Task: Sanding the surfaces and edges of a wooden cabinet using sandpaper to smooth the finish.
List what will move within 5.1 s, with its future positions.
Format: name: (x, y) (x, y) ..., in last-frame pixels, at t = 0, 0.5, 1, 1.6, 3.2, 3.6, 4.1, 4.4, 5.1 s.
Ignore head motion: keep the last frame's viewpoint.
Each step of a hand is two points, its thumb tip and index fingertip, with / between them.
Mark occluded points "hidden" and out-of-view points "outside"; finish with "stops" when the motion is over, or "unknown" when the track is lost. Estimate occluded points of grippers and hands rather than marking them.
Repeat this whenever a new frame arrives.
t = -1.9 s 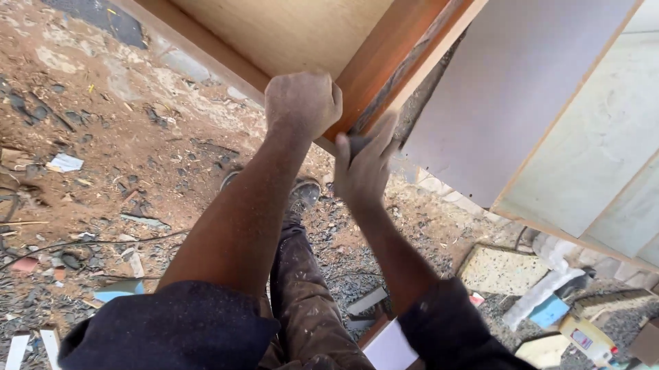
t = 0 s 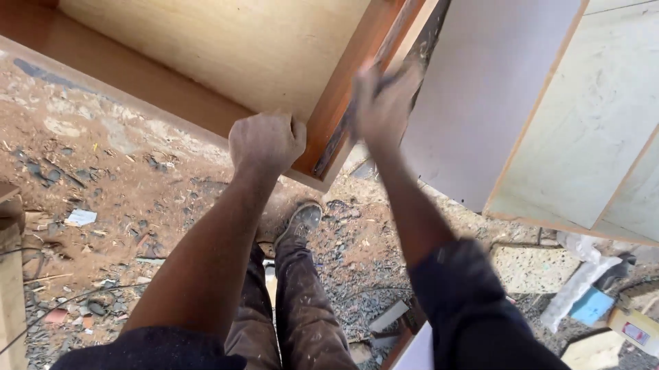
folded gray sandpaper: (373, 90) (370, 108) (369, 105) (398, 59) (394, 64) (368, 89) (359, 158) (376, 117) (384, 109)
left hand: (289, 129)/(283, 142) (292, 122)/(284, 138) (299, 123)/(285, 142) (296, 120)/(284, 148) (290, 115)/(282, 143) stops
right hand: (366, 68)/(409, 55) (390, 71)/(406, 78) (347, 94)/(386, 89) (369, 53)/(397, 59) (410, 28)/(424, 0) (334, 165)/(319, 161) (345, 184)/(317, 175) (381, 121)/(391, 115) (346, 120)/(376, 117)

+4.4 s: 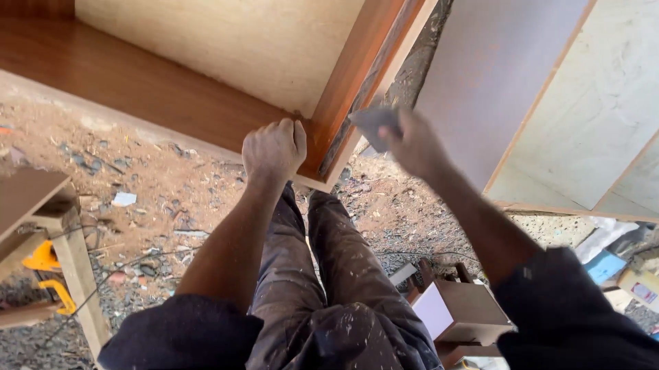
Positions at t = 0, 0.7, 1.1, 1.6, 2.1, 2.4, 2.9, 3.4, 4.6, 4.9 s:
folded gray sandpaper: (375, 125) (380, 124) (376, 129) (353, 157) (374, 130) (430, 6) (444, 9) outside outside (416, 43)
left hand: (296, 125)/(290, 142) (293, 126)/(288, 144) (292, 127)/(288, 146) (299, 126)/(287, 148) (300, 134)/(291, 147) (300, 133)/(291, 145) (373, 67)/(357, 90) (368, 63)/(362, 90) stops
right hand: (379, 130)/(389, 122) (345, 137)/(373, 129) (342, 151)/(371, 137) (345, 156)/(372, 140) (352, 134)/(387, 125) (395, 19)/outside outside outside outside (427, 20)/(433, 23)

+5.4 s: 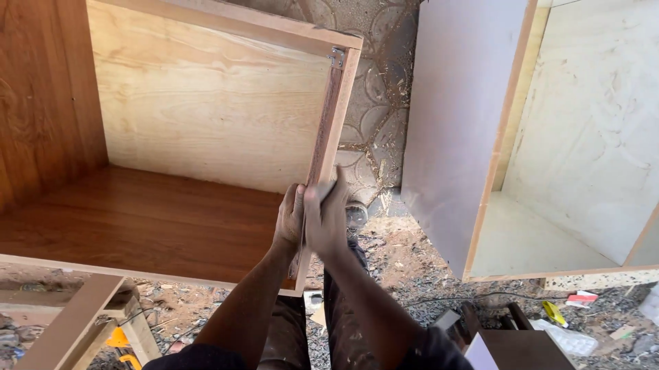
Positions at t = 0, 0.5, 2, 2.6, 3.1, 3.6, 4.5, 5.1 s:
folded gray sandpaper: (325, 191) (328, 193) (314, 179) (365, 84) (356, 89) (344, 77) (339, 85) (329, 142)
right hand: (314, 180)/(344, 156) (315, 183)/(352, 157) (341, 162)/(302, 148) (358, 105)/(374, 95) (331, 94)/(357, 80) (327, 68)/(354, 68) (335, 56)/(363, 58) (322, 110)/(350, 115)

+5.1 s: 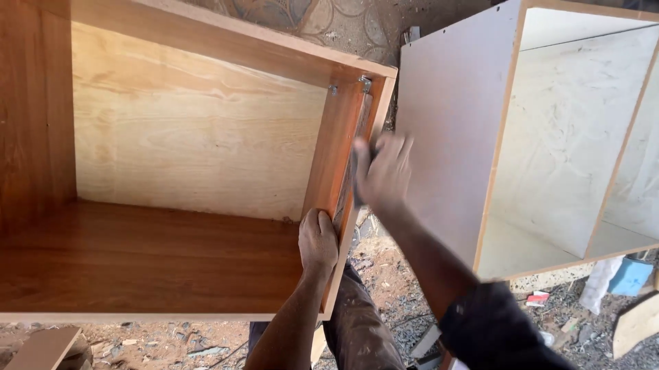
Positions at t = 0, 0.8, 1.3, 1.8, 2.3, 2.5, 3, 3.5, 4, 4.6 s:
folded gray sandpaper: (366, 162) (359, 228) (353, 158) (365, 120) (376, 72) (367, 111) (380, 46) (369, 74) (380, 103) (399, 128)
left hand: (323, 213)/(326, 227) (363, 210)/(368, 186) (376, 161)/(342, 160) (388, 118)/(358, 132) (393, 88)/(365, 98) (386, 107)/(361, 120) (391, 62)/(366, 59) (389, 71)/(360, 82) (395, 110)/(365, 116) (365, 138)/(375, 139)
right hand: (363, 133)/(384, 137) (375, 187)/(368, 189) (414, 135)/(389, 130) (438, 27)/(377, 29) (427, 28)/(371, 37) (429, 25)/(373, 34) (424, 29)/(372, 41) (423, 31)/(372, 41) (420, 31)/(370, 44) (390, 144)/(395, 97)

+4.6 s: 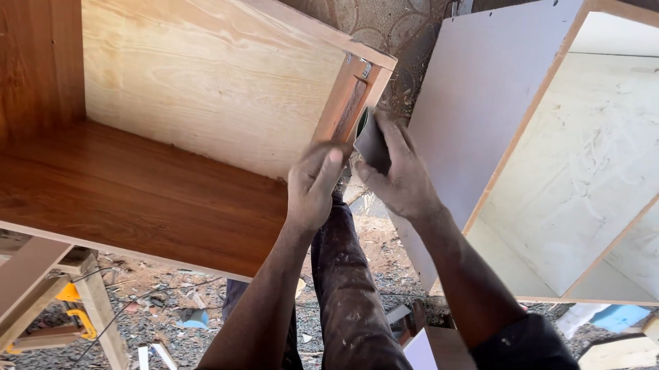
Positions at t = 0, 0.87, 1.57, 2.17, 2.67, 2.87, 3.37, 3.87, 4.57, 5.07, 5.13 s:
folded gray sandpaper: (372, 142) (380, 105) (351, 151) (363, 117) (349, 161) (343, 169) (339, 171) (383, 99) (392, 83) (366, 131) (334, 182)
left hand: (333, 145)/(348, 145) (327, 155)/(323, 169) (324, 154)/(322, 168) stops
right hand: (354, 159)/(380, 104) (352, 166)/(344, 130) (353, 174)/(350, 137) (355, 160)/(352, 119) (347, 179)/(338, 152) (348, 178)/(337, 153) (329, 194)/(334, 151) (357, 119)/(384, 108) (359, 105)/(388, 100) (335, 155)/(364, 141) (319, 199)/(348, 181)

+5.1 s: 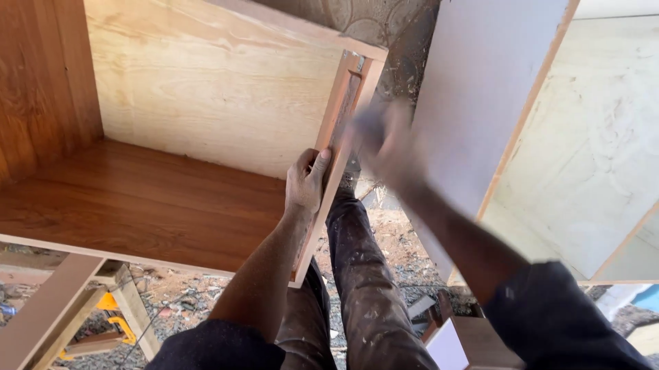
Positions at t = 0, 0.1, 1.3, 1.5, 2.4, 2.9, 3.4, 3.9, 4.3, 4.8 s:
folded gray sandpaper: (370, 127) (342, 180) (371, 110) (338, 205) (360, 167) (375, 94) (339, 178) (384, 83) (370, 139) (318, 209)
left hand: (328, 148)/(328, 165) (329, 150)/(328, 167) (303, 151)/(308, 177) (297, 159)/(313, 176) (304, 226)/(307, 215) (297, 227)/(307, 232) (296, 230)/(289, 259) (265, 232)/(262, 246) (261, 239)/(260, 247) (253, 236)/(261, 241)
right hand: (340, 154)/(369, 137) (329, 198)/(356, 177) (385, 136)/(362, 83) (359, 196)/(336, 167) (380, 174)/(347, 142) (392, 116)/(372, 70) (359, 194)/(334, 172) (382, 133)/(399, 77) (375, 165)/(364, 133) (342, 217)/(323, 195)

